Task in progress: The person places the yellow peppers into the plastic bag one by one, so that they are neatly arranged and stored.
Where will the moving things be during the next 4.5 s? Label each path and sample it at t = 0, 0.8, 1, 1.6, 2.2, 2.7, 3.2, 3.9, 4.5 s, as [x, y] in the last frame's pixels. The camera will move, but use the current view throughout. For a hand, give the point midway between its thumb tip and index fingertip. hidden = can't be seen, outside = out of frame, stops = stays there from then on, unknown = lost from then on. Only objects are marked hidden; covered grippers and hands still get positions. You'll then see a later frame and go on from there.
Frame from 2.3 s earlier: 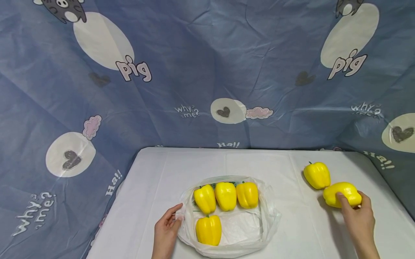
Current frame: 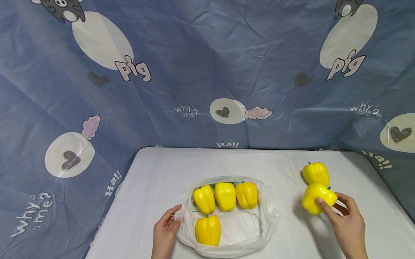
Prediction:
yellow bell pepper: [318, 199] [307, 199] [302, 199] [292, 200] [282, 202] [273, 207] [262, 212] [250, 219] [242, 223]
right hand: [323, 196] [309, 191] [305, 191] [294, 191] [283, 193] [273, 197] [261, 202] [249, 211] [240, 214]

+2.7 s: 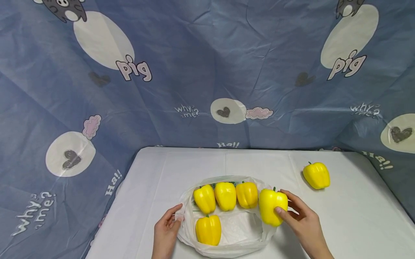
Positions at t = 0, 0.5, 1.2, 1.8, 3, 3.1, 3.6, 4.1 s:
yellow bell pepper: [273, 206] [263, 212] [250, 218] [242, 223] [232, 226] stops
right hand: [273, 197] [262, 202] [249, 210] [241, 214] [229, 217] stops

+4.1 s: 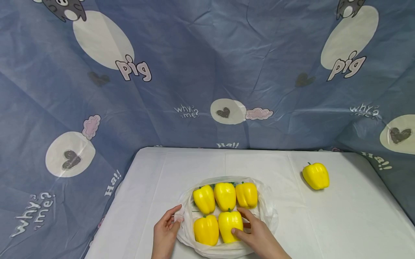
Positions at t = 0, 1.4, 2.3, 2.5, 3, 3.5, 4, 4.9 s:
right hand: [228, 219] [248, 209] [276, 199] [283, 196] [299, 187] [311, 183] [315, 178] [314, 171]

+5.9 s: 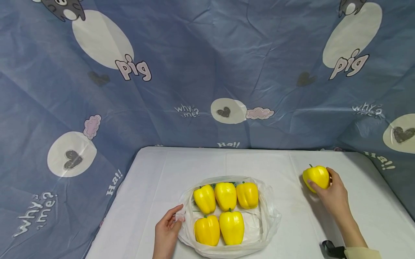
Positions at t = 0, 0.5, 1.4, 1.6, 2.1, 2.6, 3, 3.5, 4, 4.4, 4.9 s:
yellow bell pepper: [316, 178] [313, 185] [307, 192] [306, 193] [303, 193] [299, 196] [292, 198] [283, 201] [274, 204] [265, 210] [259, 216]
right hand: [315, 175] [312, 181] [306, 188] [306, 188] [305, 189] [299, 191] [293, 194] [283, 197] [274, 200] [263, 205] [255, 213]

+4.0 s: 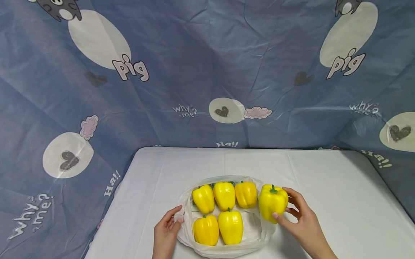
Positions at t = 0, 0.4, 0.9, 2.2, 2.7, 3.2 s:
yellow bell pepper: [273, 204] [264, 209] [258, 215] [255, 224] stops
right hand: [272, 199] [261, 205] [254, 213] [249, 218] stops

